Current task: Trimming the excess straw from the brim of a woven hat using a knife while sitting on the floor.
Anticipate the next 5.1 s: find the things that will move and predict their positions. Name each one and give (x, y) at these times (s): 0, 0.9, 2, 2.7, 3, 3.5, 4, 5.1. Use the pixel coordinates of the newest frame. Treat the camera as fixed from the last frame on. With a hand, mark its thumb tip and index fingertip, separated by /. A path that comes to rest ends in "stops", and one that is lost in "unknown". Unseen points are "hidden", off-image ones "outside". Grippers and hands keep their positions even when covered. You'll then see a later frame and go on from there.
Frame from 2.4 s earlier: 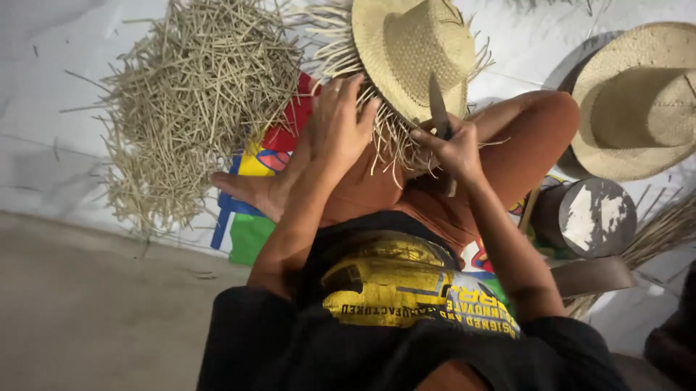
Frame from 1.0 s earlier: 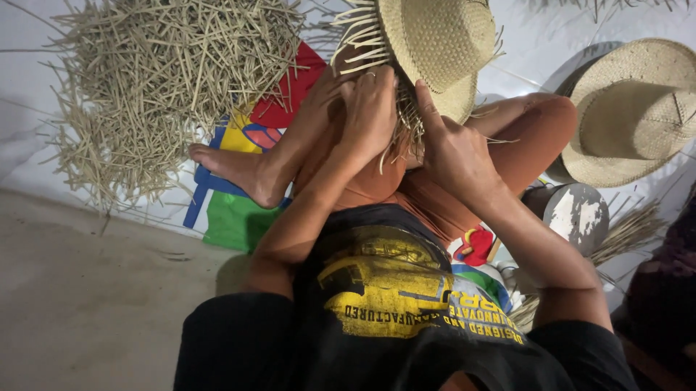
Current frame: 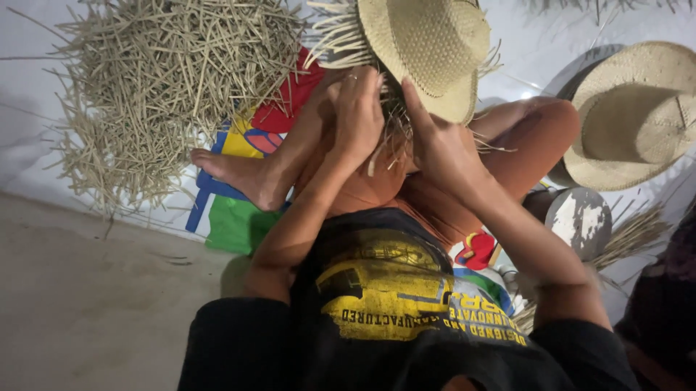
dark-bladed knife: (397, 87) (436, 87) (392, 79) (450, 82) (421, 81) (411, 78) (402, 78) (412, 77)
left hand: (381, 87)/(383, 81) (400, 89)/(388, 58) (373, 74)/(377, 75) (337, 51)/(320, 36) (394, 79)/(369, 42) (377, 75)/(369, 75) (375, 74)/(373, 83) (364, 60)/(371, 51)
right hand: (424, 136)/(414, 81) (425, 124)/(433, 112) (426, 131)/(409, 79) (451, 116)/(454, 104) (419, 118)/(423, 98) (431, 118)/(427, 73) (429, 123)/(420, 73) (434, 104)/(418, 62)

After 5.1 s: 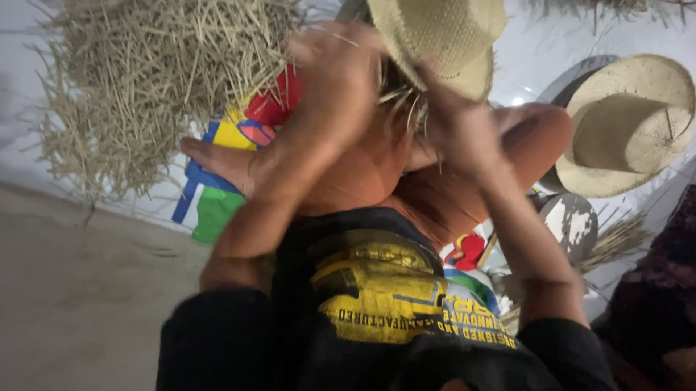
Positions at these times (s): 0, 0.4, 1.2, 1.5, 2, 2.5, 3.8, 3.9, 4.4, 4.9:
woven straw hat: (437, 35) (433, 38) (439, 40) (440, 42) (442, 43) (440, 41) (445, 35) (446, 34) (444, 28) (449, 21)
dark-bladed knife: (418, 74) (452, 81) (407, 67) (406, 66) (460, 59) (432, 80) (419, 75) (416, 52) (393, 24) (419, 24)
left hand: (372, 52)/(379, 43) (423, 96)/(387, 69) (387, 66)/(387, 66) (379, 67)/(391, 63) (283, 67)/(291, 30) (397, 66)/(388, 40) (410, 79)/(418, 62) (366, 60)/(364, 46) unknown
right hand: (438, 103)/(425, 59) (449, 117)/(456, 97) (433, 121)/(423, 70) (431, 122)/(420, 68) (456, 98)/(465, 59) (431, 109)/(433, 100) (430, 103)/(417, 62) (441, 96)/(432, 51) (418, 78)/(404, 18) (429, 53)/(432, 1)

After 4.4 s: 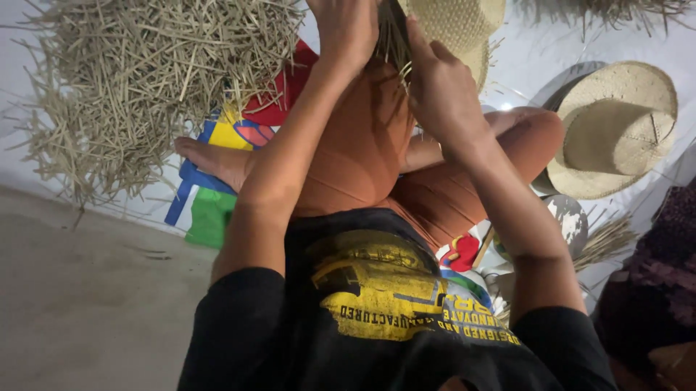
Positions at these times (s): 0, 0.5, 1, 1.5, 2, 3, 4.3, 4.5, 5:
woven straw hat: (451, 27) (456, 20) (450, 27) (454, 39) (461, 42) (464, 45) (469, 42) (469, 44) (463, 42)
dark-bladed knife: (400, 22) (426, 23) (459, 71) (445, 85) (446, 89) (456, 96) (457, 118) (454, 115) (446, 117)
right hand: (424, 77)/(412, 16) (435, 52)/outside (447, 107)/(451, 97) (432, 118)/(435, 110) (434, 122)/(437, 114) (442, 125)/(442, 119) (442, 131)/(440, 123) stops

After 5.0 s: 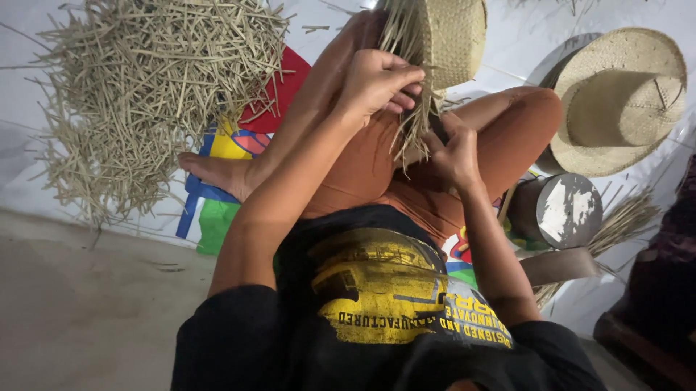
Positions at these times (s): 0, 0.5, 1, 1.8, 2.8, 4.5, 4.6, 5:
dark-bladed knife: (435, 122) (429, 124) (416, 108) (420, 110) (428, 111) (460, 90) (449, 90) (429, 81)
left hand: (421, 76)/(418, 81) (413, 83)/(412, 82) (403, 82)/(397, 85) (413, 87)/(407, 88) (420, 112)/(408, 31) (315, 42)/(280, 1) (411, 73)/(370, 50) (383, 60)/(374, 52)
right hand: (427, 138)/(431, 132) (425, 141)/(430, 136) (423, 140)/(424, 137) (414, 139)/(419, 136) (427, 141)/(429, 135) (453, 126)/(463, 101) (443, 126)/(452, 102) (422, 114)/(435, 85)

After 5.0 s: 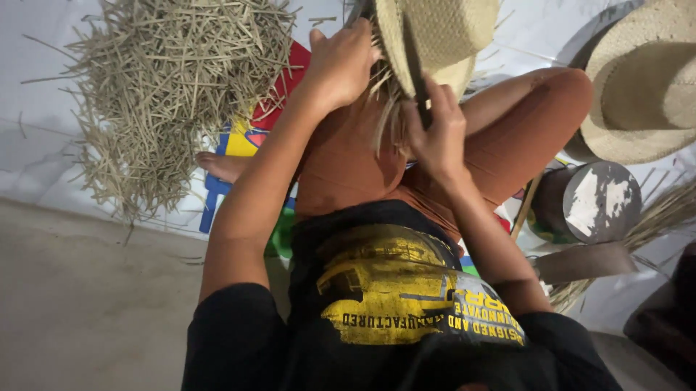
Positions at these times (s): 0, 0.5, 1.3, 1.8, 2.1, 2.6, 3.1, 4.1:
dark-bladed knife: (415, 71) (413, 41) (390, 50) (398, 62) (467, 48) (425, 63) (396, 59) (444, 50)
right hand: (412, 105)/(421, 74) (430, 89)/(428, 37) (420, 103)/(409, 49) (408, 88)/(397, 32) (458, 80)/(463, 57) (421, 98)/(428, 86) (432, 110)/(416, 56) (443, 85)/(437, 56)

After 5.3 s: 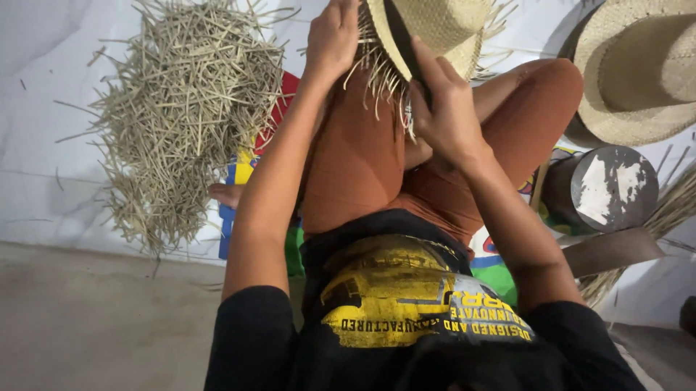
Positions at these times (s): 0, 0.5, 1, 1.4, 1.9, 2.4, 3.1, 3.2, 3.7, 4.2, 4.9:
woven straw hat: (433, 27) (438, 26) (443, 25) (425, 27) (427, 20) (426, 18) outside outside (418, 7) (417, 23) (417, 26)
dark-bladed knife: (403, 46) (388, 32) (393, 35) (450, 50) (392, 46) (389, 49) (427, 51) (425, 46) (410, 42) (381, 49) (377, 51)
left hand: outside/(359, 15) (368, 17)/(366, 18) (381, 30)/(390, 20) (248, 59)/(210, 27) (374, 40)/(367, 41) (369, 48)/(379, 40) (404, 71)/(374, 42) (393, 60)/(375, 37) (368, 36)/(365, 46) (368, 45)/(368, 48) (368, 53)/(371, 47)
right hand: (419, 90)/(416, 40) (412, 90)/(404, 34) (417, 70)/(405, 17) (455, 81)/(457, 64) (428, 94)/(409, 43) (420, 91)/(404, 41) (427, 89)/(432, 76) (421, 86)/(426, 75) (418, 81)/(420, 45) (413, 92)/(396, 41) (402, 81)/(388, 31)

